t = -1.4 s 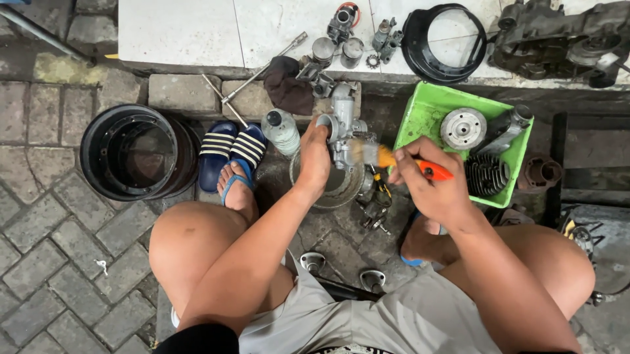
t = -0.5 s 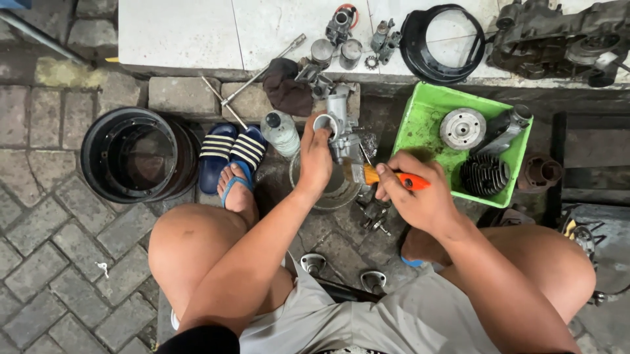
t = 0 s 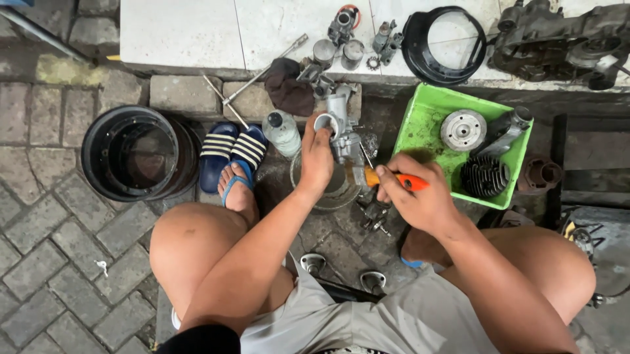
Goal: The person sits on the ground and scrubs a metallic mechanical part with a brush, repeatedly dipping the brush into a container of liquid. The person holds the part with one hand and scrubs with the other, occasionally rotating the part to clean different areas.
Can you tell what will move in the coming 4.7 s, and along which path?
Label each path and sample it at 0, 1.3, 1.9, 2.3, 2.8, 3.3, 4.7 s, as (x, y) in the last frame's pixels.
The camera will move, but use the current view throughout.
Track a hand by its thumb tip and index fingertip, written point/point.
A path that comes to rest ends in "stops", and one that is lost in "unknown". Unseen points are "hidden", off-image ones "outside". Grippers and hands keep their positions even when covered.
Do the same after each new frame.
silver metal carburetor: (340, 130) (351, 131) (350, 137) (351, 142) (349, 141) (346, 137) (348, 135)
paintbrush with orange handle: (384, 178) (397, 180) (429, 165) (414, 155) (411, 163) (393, 179) (389, 188)
left hand: (322, 129)/(318, 110) (333, 136)/(345, 114) (323, 133)/(335, 114) (331, 129)/(349, 120) (331, 125)/(349, 122) (327, 121)/(344, 118) (325, 127)/(330, 116)
right hand: (380, 171)/(384, 186) (389, 173)/(389, 170) (427, 163)/(425, 162) (411, 151)/(405, 157) (407, 158)/(405, 169) (390, 177)/(389, 179) (382, 194)/(378, 186)

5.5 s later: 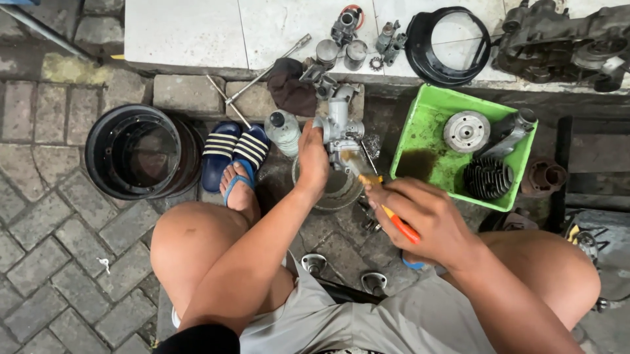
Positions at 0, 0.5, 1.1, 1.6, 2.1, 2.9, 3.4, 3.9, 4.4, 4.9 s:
silver metal carburetor: (340, 132) (329, 148) (330, 164) (337, 149) (351, 145) (354, 154) (358, 157) (354, 155) (352, 154) (356, 159)
paintbrush with orange handle: (378, 197) (359, 202) (378, 178) (396, 156) (395, 162) (400, 152) (401, 159) (395, 165) (393, 168) (404, 161)
left hand: (314, 133)/(315, 121) (328, 146)/(317, 144) (328, 159)/(318, 161) (330, 144)/(327, 145) (335, 139)/(330, 133) (338, 139)/(331, 131) (344, 147)/(354, 145) (339, 139)/(335, 130) (331, 142)/(341, 135) (341, 147)/(351, 145)
right hand: (374, 205)/(371, 201) (353, 207)/(362, 202) (328, 204)/(333, 201) (394, 148)/(390, 153) (393, 160)/(385, 156) (402, 153)/(395, 149) (400, 156)/(396, 153) (389, 168)/(385, 163) (388, 172)/(382, 166) (411, 150)/(398, 156)

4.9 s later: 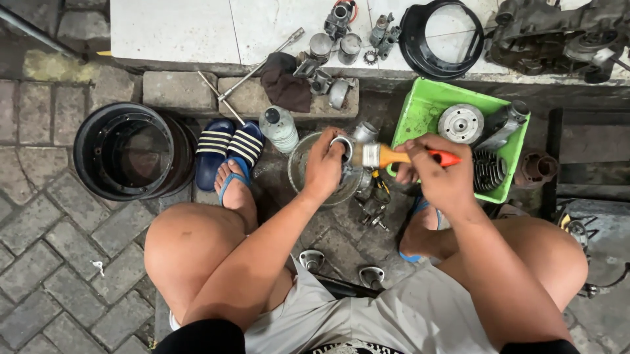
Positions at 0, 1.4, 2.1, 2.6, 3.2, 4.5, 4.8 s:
silver metal carburetor: (352, 154) (344, 140) (338, 131) (339, 132) (336, 131) stops
paintbrush with orange handle: (402, 155) (393, 164) (393, 161) (385, 172) (381, 171) (364, 178) (361, 184)
left hand: (337, 142)/(347, 140) (328, 138)/(335, 132) (323, 132)/(307, 122) (326, 134)/(315, 123) (327, 137)/(321, 129) (330, 134)/(322, 131) (332, 136)/(323, 134)
right hand: (408, 145)/(395, 151) (392, 151)/(388, 169) (392, 153)/(388, 169) (378, 165)/(380, 178) (379, 163)/(384, 180) (362, 189)/(359, 183) (359, 199)/(364, 191)

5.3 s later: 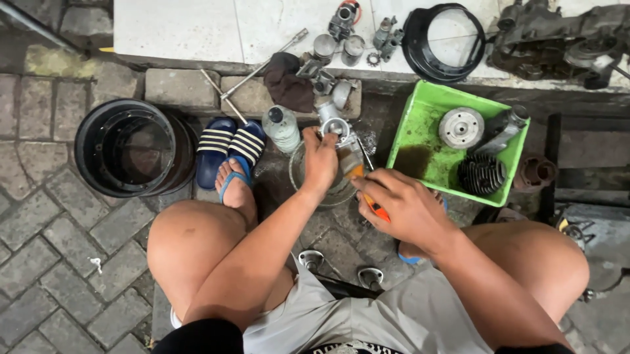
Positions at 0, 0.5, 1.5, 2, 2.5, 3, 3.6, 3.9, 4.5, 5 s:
silver metal carburetor: (336, 129) (337, 128) (341, 131) (337, 127) (342, 132) (354, 142) (362, 151) (360, 154) stops
paintbrush with orange handle: (361, 184) (364, 182) (373, 186) (376, 179) (381, 181) (415, 165) (412, 158) (424, 153) (414, 154) (409, 157)
left hand: (332, 136)/(324, 135) (333, 136)/(325, 134) (328, 133)/(323, 132) (327, 129)/(314, 122) (324, 128)/(319, 114) (354, 119)/(346, 117) (355, 121)/(358, 122) (359, 140)/(354, 136) (358, 133)/(359, 126) (353, 132)/(347, 130)
right hand: (359, 198)/(359, 188) (363, 196)/(361, 187) (370, 193)/(365, 186) (375, 191)/(373, 180) (381, 188)/(375, 179) (414, 169)/(409, 156) (408, 156)/(406, 149) (419, 147)/(419, 149) (410, 152)/(406, 150) (405, 152)/(406, 152)

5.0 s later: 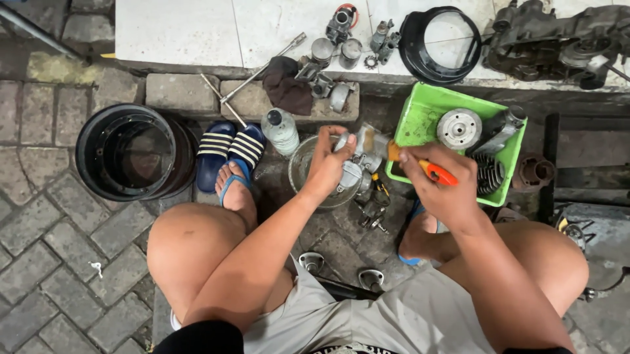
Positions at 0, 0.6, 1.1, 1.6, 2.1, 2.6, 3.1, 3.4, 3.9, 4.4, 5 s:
silver metal carburetor: (354, 155) (353, 153) (350, 154) (351, 153) (351, 152) (346, 145) (344, 139) (344, 140) (343, 141) (348, 138) (346, 137)
paintbrush with orange handle: (406, 157) (412, 151) (402, 153) (399, 157) (409, 159) (389, 181) (385, 188) (384, 187) (388, 184) (381, 190) (379, 184)
left hand: (350, 134)/(345, 132) (349, 128)/(345, 133) (343, 128)/(346, 133) (341, 126)/(345, 131) (346, 129)/(347, 131) (335, 125)/(336, 126) (329, 124)/(333, 123) (329, 123)/(331, 122) (324, 125)/(329, 123) (344, 128)/(338, 121) (341, 128)/(335, 120)
right hand: (402, 152)/(403, 152) (411, 145)/(410, 144) (401, 147)/(401, 151) (395, 151)/(393, 153) (406, 149)/(405, 159) (383, 175)/(384, 183) (378, 189)/(375, 184) (377, 190)/(376, 185) (384, 185)/(378, 183) (372, 193)/(370, 186) (378, 187)/(376, 180)

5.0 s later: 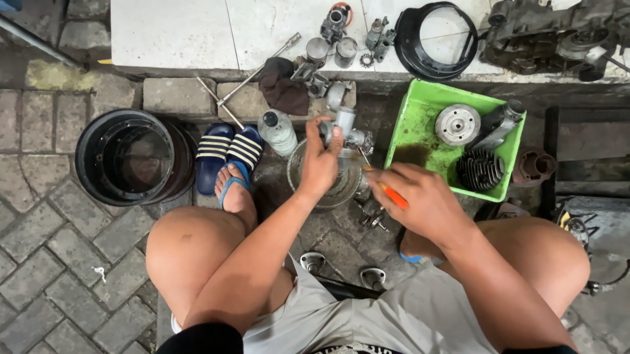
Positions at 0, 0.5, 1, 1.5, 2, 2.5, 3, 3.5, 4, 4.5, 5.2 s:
silver metal carburetor: (343, 136) (338, 131) (336, 129) (336, 131) (336, 131) (343, 142) (335, 136) (332, 132) (332, 133) (339, 141) (336, 147)
paintbrush with orange handle: (376, 182) (361, 188) (364, 189) (368, 192) (382, 188) (401, 176) (373, 184) (376, 188) (376, 191) (346, 189) hidden
left hand: (336, 127)/(331, 119) (327, 122)/(322, 117) (328, 124)/(321, 117) (328, 122)/(320, 117) (323, 123)/(321, 115) (325, 121)/(332, 112) (322, 126)/(331, 119) (315, 124)/(326, 116) (318, 126)/(323, 120) (346, 136)/(326, 123) (348, 148)/(341, 144)
right hand: (375, 185)/(372, 178) (361, 203)/(362, 198) (361, 202)/(360, 198) (361, 201)/(364, 198) (376, 193)/(370, 188) (396, 173)/(388, 168) (368, 186)/(365, 184) (369, 188)/(369, 189) (370, 192)/(372, 192) (344, 192)/(344, 189) (329, 184)/(327, 179)

